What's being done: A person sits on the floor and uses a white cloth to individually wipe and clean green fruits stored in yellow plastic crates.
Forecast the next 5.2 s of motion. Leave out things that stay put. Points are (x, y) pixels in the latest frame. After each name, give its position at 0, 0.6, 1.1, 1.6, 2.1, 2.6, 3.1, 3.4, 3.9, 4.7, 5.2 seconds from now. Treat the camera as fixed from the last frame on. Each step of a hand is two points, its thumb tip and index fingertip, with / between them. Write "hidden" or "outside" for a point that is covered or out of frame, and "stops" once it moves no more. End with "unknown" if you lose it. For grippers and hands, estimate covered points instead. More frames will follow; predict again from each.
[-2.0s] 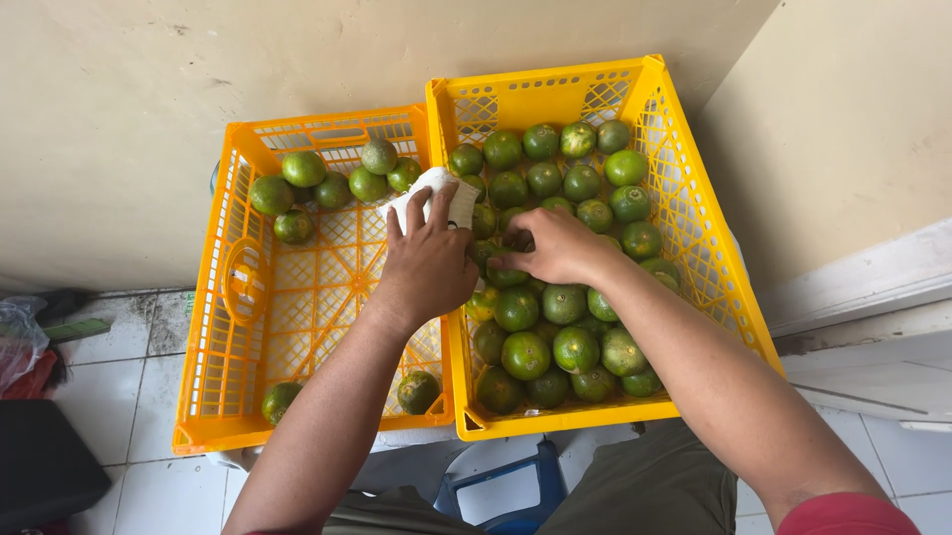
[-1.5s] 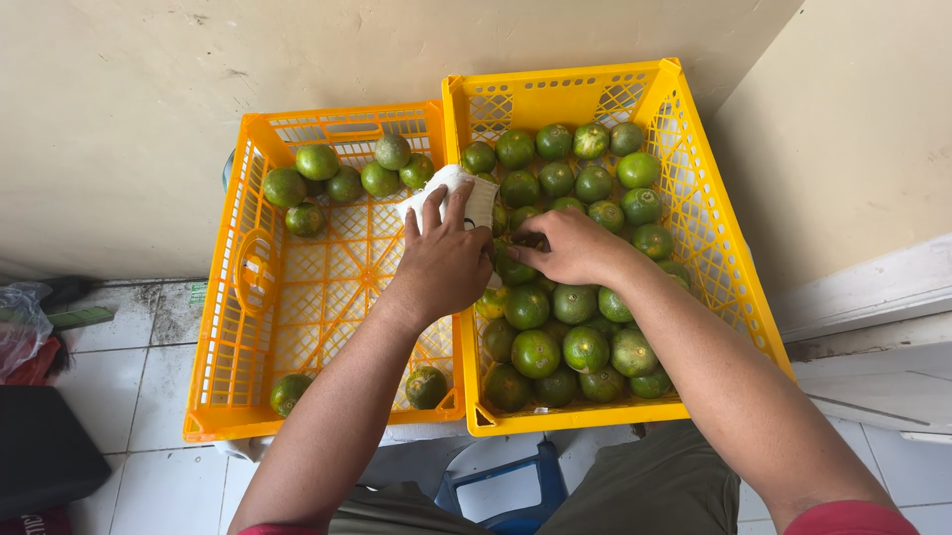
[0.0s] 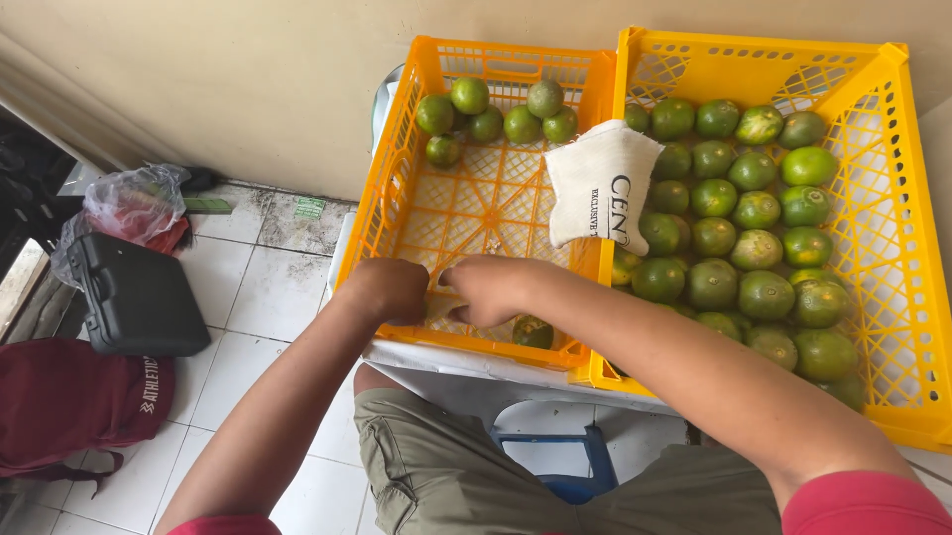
white printed cloth: (601, 186) (606, 157) (690, 164) (710, 153) (706, 165) (712, 164) (706, 168) (710, 191) (701, 191) (725, 168) (720, 177)
green citrus fruit: hidden (463, 236) (633, 135) (725, 136) (720, 129) (718, 131) (713, 136) (743, 135) (737, 132) (740, 132) (733, 139)
left hand: (420, 318)/(415, 302) (461, 239)/(461, 217) (589, 118)/(615, 109) (690, 134)/(697, 127) (691, 155)/(683, 124) (667, 144)/(672, 128) (666, 141)/(673, 141) (708, 167)/(715, 117) (696, 163)/(704, 113) (693, 169)/(704, 123) (678, 144)/(696, 122)
right hand: (451, 316)/(446, 290) (571, 266)/(549, 195) (772, 121)/(749, 124) (744, 152)/(730, 111) (740, 167)/(740, 110) (709, 178)/(721, 116) (694, 187)/(720, 125) (745, 166)/(749, 106) (748, 155)/(740, 99) (724, 173)/(754, 110) (716, 180)/(746, 121)

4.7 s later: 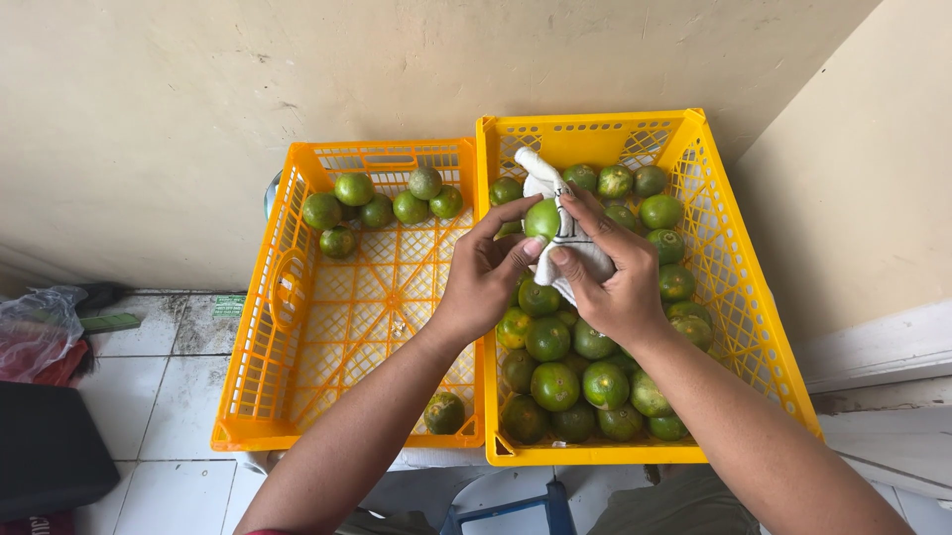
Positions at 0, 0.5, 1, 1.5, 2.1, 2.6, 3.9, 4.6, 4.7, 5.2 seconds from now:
white printed cloth: (567, 238) (565, 246) (565, 244) (565, 252) (569, 259) (565, 254) (563, 261) (564, 249) (561, 259) (561, 258)
left hand: (541, 242)/(542, 201) (522, 223)/(536, 200) (533, 230)/(537, 203) (540, 236)/(545, 205) (516, 226)/(532, 212) (517, 225)/(532, 199) (512, 223)/(532, 226) (529, 229)/(534, 211) (542, 240)/(541, 213) (526, 230)/(543, 214)
right hand: (555, 248)/(565, 193) (551, 255)/(563, 202) (548, 252)/(553, 206) (552, 251)/(553, 209) (572, 231)/(562, 205) (551, 253)/(552, 205) (561, 245)/(550, 215) (550, 258)/(553, 209) (556, 252)/(552, 214) (549, 258)/(548, 214)

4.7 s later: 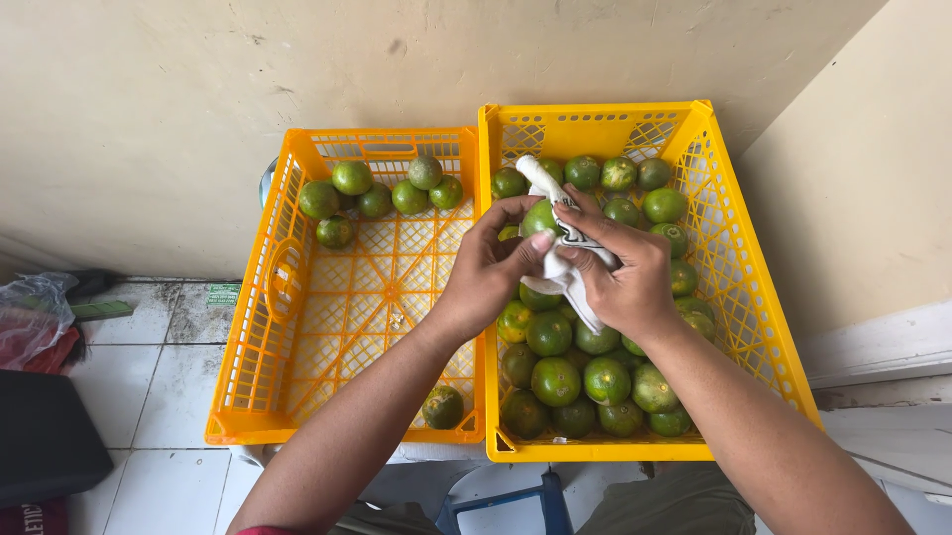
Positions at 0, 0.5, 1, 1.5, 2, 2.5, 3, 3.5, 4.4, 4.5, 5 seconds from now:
left hand: (546, 232)/(545, 204) (530, 222)/(547, 206) (530, 222)/(543, 201) (523, 216)/(541, 209) (519, 216)/(543, 209) (524, 218)/(540, 197) (517, 214)/(538, 198) (524, 217)/(545, 202) (522, 214)/(545, 208) (542, 225)/(555, 207) (505, 210)/(546, 207)

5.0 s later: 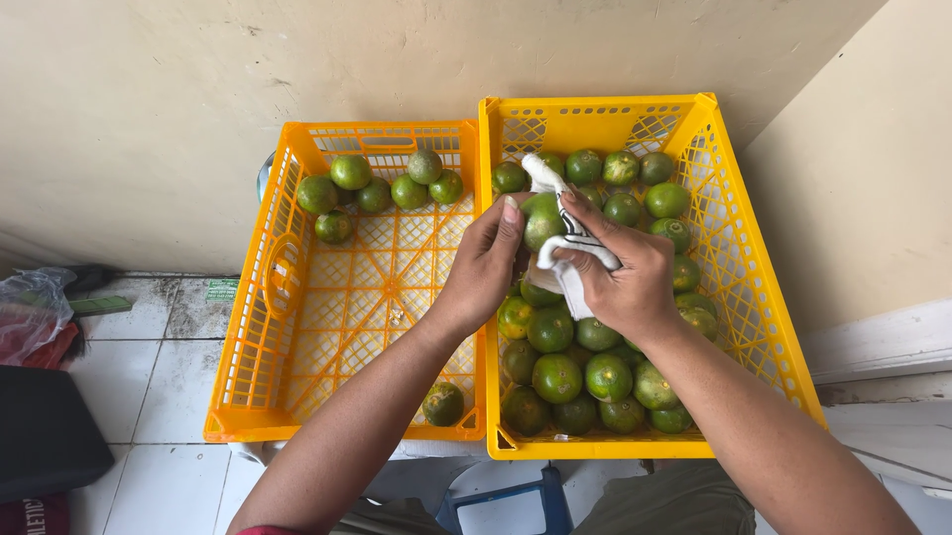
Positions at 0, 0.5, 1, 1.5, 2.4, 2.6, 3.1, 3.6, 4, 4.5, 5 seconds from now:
left hand: (506, 206)/(547, 203) (547, 235)/(549, 195) (546, 227)/(546, 182) (540, 221)/(534, 194) (522, 204)/(545, 233) (533, 213)/(548, 249) (537, 224)/(549, 216) (544, 219)/(539, 217) (545, 220)/(546, 223) (535, 221)/(546, 217) (547, 224)/(551, 202)
right hand: (559, 248)/(567, 194) (589, 219)/(579, 181) (556, 246)/(572, 186) (557, 244)/(562, 188) (543, 257)/(552, 200) (580, 231)/(574, 182) (579, 226)/(572, 186) (561, 244)/(568, 189) stops

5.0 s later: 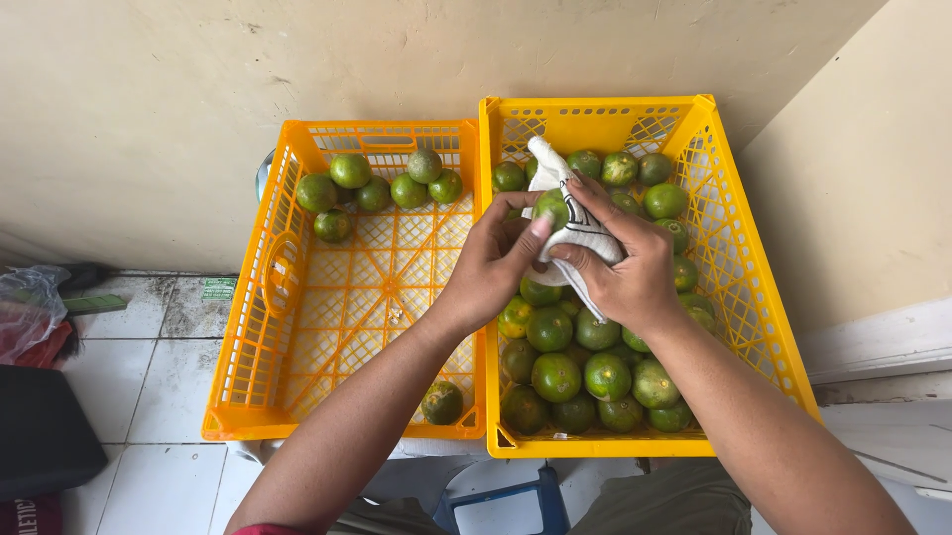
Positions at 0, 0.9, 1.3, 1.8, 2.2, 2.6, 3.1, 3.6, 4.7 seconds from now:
white printed cloth: (579, 241) (570, 240) (571, 257) (574, 250) (567, 238) (573, 246) (569, 251) stops
green citrus fruit: (552, 213) (546, 221) (547, 212) (553, 219) (542, 233) (550, 213) (553, 206) stops
left hand: (546, 222)/(550, 201) (537, 217)/(557, 199) (547, 237)/(571, 217) (549, 231)/(553, 189) (519, 208)/(540, 205) (527, 219)/(526, 186) (535, 226)/(525, 171) (539, 227)/(532, 175) (540, 227)/(530, 179)
right hand: (553, 244)/(571, 185) (548, 257)/(564, 185) (570, 231)/(569, 180) (560, 243)/(570, 176) (546, 256)/(548, 206) (558, 240)/(573, 170) (569, 235)/(582, 170) (576, 227)/(574, 168) (584, 221)/(579, 163)

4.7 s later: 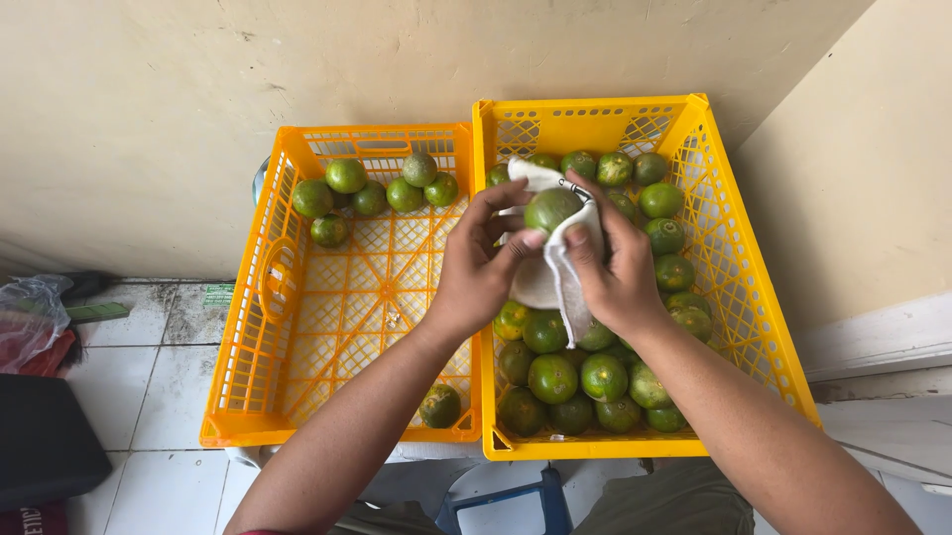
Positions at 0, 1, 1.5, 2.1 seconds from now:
green citrus fruit: (552, 214) (552, 223) (537, 210) (505, 187)
left hand: (534, 230)/(523, 182) (547, 244)/(552, 200) (535, 230)/(512, 171) (493, 200)/(490, 169)
right hand: (576, 223)/(571, 166) (579, 222)/(560, 178) (558, 236)/(556, 178) (541, 246)/(539, 212)

